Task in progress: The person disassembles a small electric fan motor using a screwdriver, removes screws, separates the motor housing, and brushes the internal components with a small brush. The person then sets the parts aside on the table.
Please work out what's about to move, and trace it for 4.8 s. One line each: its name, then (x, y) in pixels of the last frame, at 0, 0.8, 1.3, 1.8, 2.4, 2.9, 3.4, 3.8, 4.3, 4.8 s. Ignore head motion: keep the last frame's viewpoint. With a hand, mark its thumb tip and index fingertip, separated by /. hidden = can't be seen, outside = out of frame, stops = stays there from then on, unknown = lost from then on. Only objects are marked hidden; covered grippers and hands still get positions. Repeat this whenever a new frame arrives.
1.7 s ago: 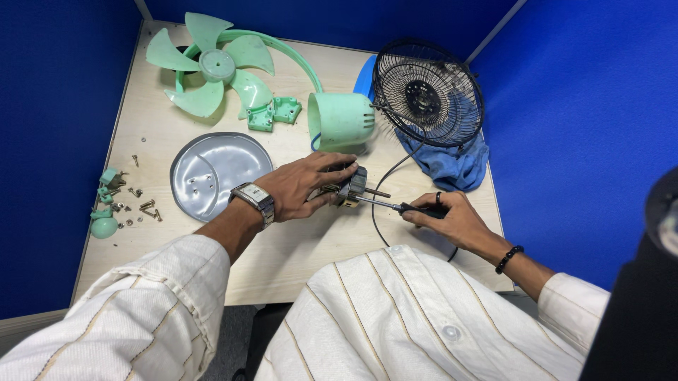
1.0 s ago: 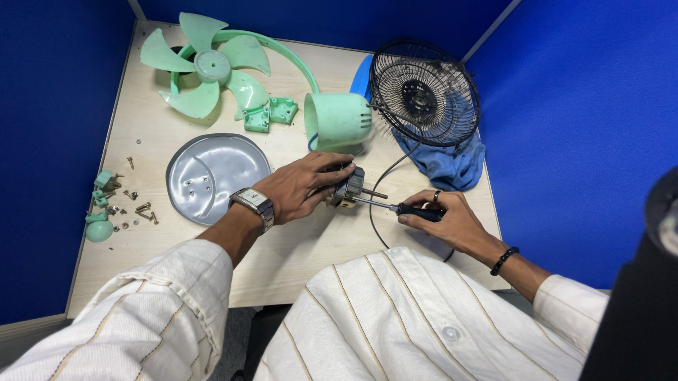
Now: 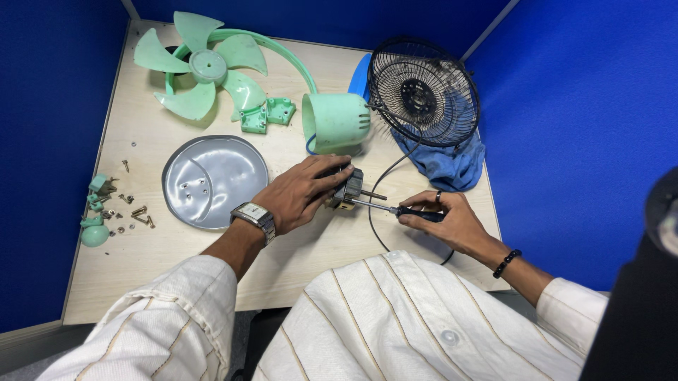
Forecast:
black-handled screwdriver: (403, 211) (402, 212) (400, 213) (399, 213) (399, 212) (398, 213) (393, 213) (391, 211) (396, 216) (402, 226)
dark metal rear motor cover: (329, 190) (329, 186) (324, 180) (324, 175) (322, 175) (320, 175) stops
left hand: (328, 196)/(350, 170) (325, 200)/(349, 166) (329, 192)/(338, 158) (325, 203)/(319, 194) (322, 201)/(313, 195) (321, 201)/(312, 197) (316, 225)/(305, 214) (343, 248)/(360, 231) (290, 236)/(305, 229) (302, 225)/(292, 222)
right hand: (404, 223)/(404, 211) (410, 226)/(407, 215) (402, 224)/(400, 216) (403, 226)/(401, 216) (404, 224)/(403, 212) (404, 223)/(401, 213) (397, 225)/(397, 215) (395, 223)/(395, 213) (401, 226)/(400, 217) (407, 236)/(406, 229)

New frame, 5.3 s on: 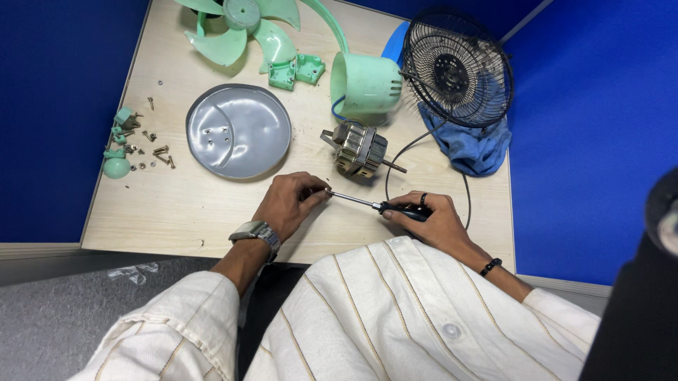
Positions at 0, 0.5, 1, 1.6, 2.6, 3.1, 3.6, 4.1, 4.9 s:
black-handled screwdriver: (385, 206) (392, 206) (412, 206) (413, 139) (413, 129) (398, 131) (421, 134) (426, 134) (432, 130)
copper-wound motor stator: (363, 149) (363, 149) (363, 149) (364, 153) (375, 153) (371, 154) (385, 155) (388, 154) (399, 155)
dark metal rear motor cover: (347, 143) (347, 143) (347, 143) (348, 149) (358, 150) (356, 149) (340, 135) (312, 114) (311, 80)
silver front motor cover: (375, 156) (375, 156) (375, 156) (376, 159) (384, 157) (389, 159) (406, 161) stops
long brass motor screw: (327, 192) (165, 161) (168, 160) stops
left hand: (326, 195)/(326, 189) (172, 171)/(161, 164) (152, 138)/(136, 130) (337, 180)/(362, 122) (361, 143)/(362, 125) (347, 172)/(360, 125) (310, 145)/(362, 117) (303, 158)/(314, 90) (382, 176)/(394, 135)
right hand: (389, 217)/(388, 205) (398, 216)/(398, 206) (416, 216)/(414, 208) (372, 190)/(397, 143) (388, 149)/(401, 146) (376, 182)/(401, 145) (390, 186)/(410, 142) (388, 187)/(415, 144) (391, 186)/(419, 139)

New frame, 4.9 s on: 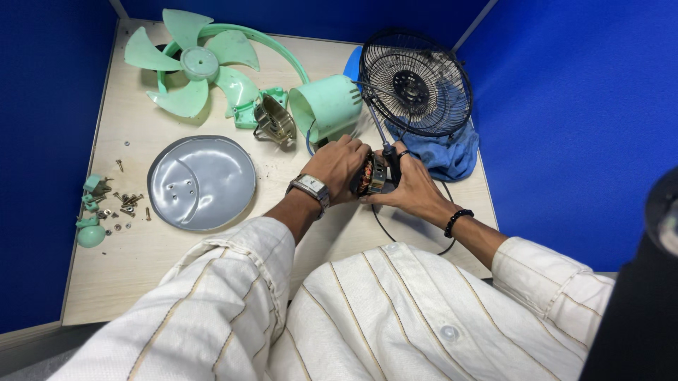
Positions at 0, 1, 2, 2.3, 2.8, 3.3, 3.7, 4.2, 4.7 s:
black-handled screwdriver: (388, 148) (397, 142) (413, 139) (470, 163) (466, 184) (456, 192) stops
copper-wound motor stator: (367, 175) (318, 160) (305, 176) (299, 176) (311, 185) (302, 181) (303, 183) (304, 184) (314, 186)
silver front motor cover: (379, 175) (395, 174) (411, 164) stops
metal rotor with shaft: hidden (371, 182) (390, 167) stops
left hand: (357, 196)/(361, 156) (324, 189)/(319, 143) (322, 202)/(302, 155) (315, 204)/(294, 151) (323, 209)/(310, 163) (311, 203)/(288, 162) (309, 207)/(290, 180) (315, 205)/(290, 184) (325, 204)/(301, 166)
right hand: (365, 204)/(384, 156) (394, 200)/(401, 157) (398, 192)/(420, 148) (464, 167)/(469, 185) (466, 198)/(481, 199) (470, 168)/(479, 162) (438, 136)/(441, 136) (449, 158)/(454, 145) (402, 187)/(417, 149)

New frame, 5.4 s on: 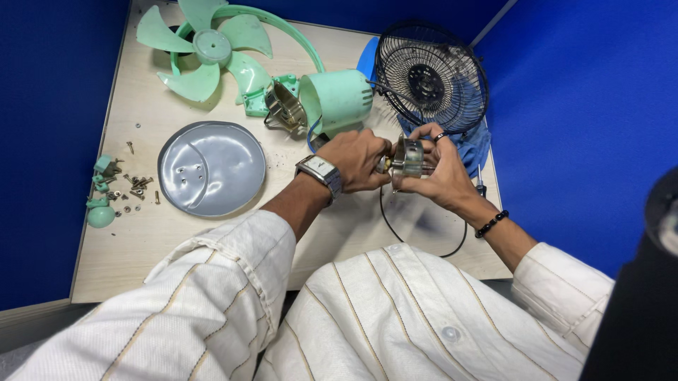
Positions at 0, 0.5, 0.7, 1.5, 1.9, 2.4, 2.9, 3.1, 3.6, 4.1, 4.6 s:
dark metal rear motor cover: (284, 110) (284, 110) (284, 110) (284, 110) (295, 104) (277, 97) (206, 161) (202, 160) (211, 140) stops
silver front motor cover: (410, 163) (468, 149) (448, 163) (398, 172) (391, 168) (365, 154) (247, 152) (235, 158) (249, 156) stops
metal rotor with shaft: (386, 164) (298, 128) (257, 113) (316, 154) (303, 157) stops
left hand: (385, 180)/(380, 159) (310, 143)/(298, 125) (267, 134)/(253, 106) (314, 168)/(301, 139) (310, 126)/(287, 84) (283, 120)/(275, 71) (219, 186)/(219, 135) (215, 186)/(217, 133) (202, 183)/(195, 116) (223, 157)/(218, 112) (334, 200)/(314, 149)
right hand: (395, 185)/(410, 139) (444, 164)/(466, 130) (442, 163)/(444, 146) (411, 155)/(393, 158) (406, 153)/(392, 156) (380, 142)/(371, 150) (266, 157)/(262, 133) (256, 154)/(248, 136) (313, 142)/(302, 127) (382, 143)/(375, 132) (460, 153)/(466, 148)

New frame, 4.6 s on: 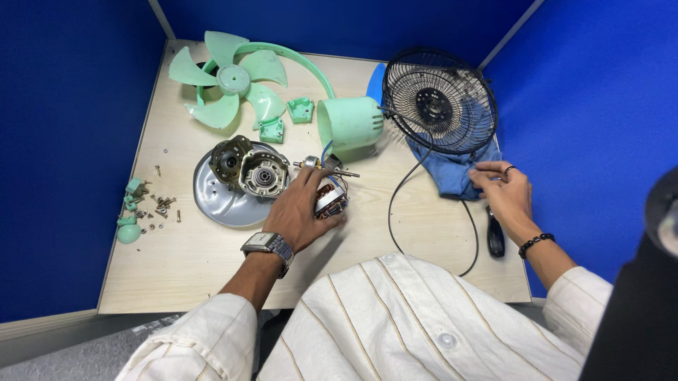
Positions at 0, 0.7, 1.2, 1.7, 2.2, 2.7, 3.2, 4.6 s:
copper-wound motor stator: (329, 200) (325, 210) (325, 213) (334, 205) (357, 195) (363, 207) (369, 191) (354, 173)
blue scrub brush: (376, 85) (377, 87) (384, 84) (420, 105) (408, 196) (392, 188) (418, 151) (417, 174)
left hand: (347, 217)/(329, 170) (331, 206)/(318, 188) (328, 206)/(315, 190) (324, 184)/(345, 192) (341, 170)/(360, 181) (349, 169)/(374, 193) (357, 164)/(373, 179) (339, 150)/(356, 159)
right hand: (471, 174)/(477, 169) (384, 97)/(368, 91) (388, 113)/(387, 98) (426, 67)/(428, 71) (403, 164)/(389, 171) (378, 201)/(386, 168) (402, 135)/(409, 127) (403, 170)/(414, 152)

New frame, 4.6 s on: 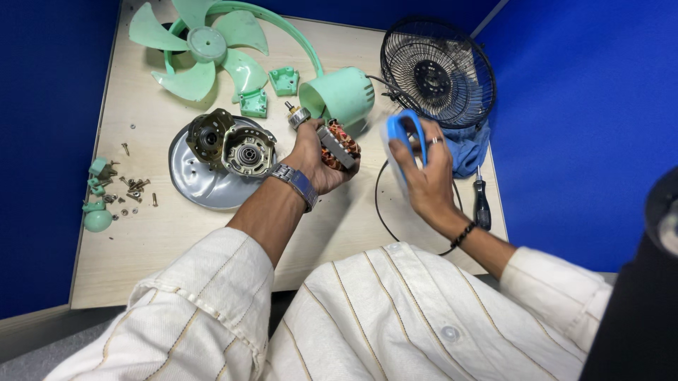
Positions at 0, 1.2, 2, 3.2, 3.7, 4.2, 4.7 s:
copper-wound motor stator: (338, 146) (328, 146) (326, 159) (327, 166) (326, 171) (339, 169) (327, 156)
blue scrub brush: (404, 146) (396, 174) (379, 129) (357, 154) (353, 148) (403, 90) (370, 167)
left hand: (321, 122)/(339, 131) (314, 117)/(331, 130) (308, 119)/(327, 136) (317, 144)/(341, 147) (323, 144)/(341, 151) (324, 147)/(348, 151) (319, 146)/(342, 157)
right hand: (389, 142)/(400, 123) (382, 176)/(393, 153) (368, 109)/(372, 108) (349, 174)/(344, 132) (345, 173)/(338, 131) (373, 105)/(384, 78) (360, 163)/(358, 145)

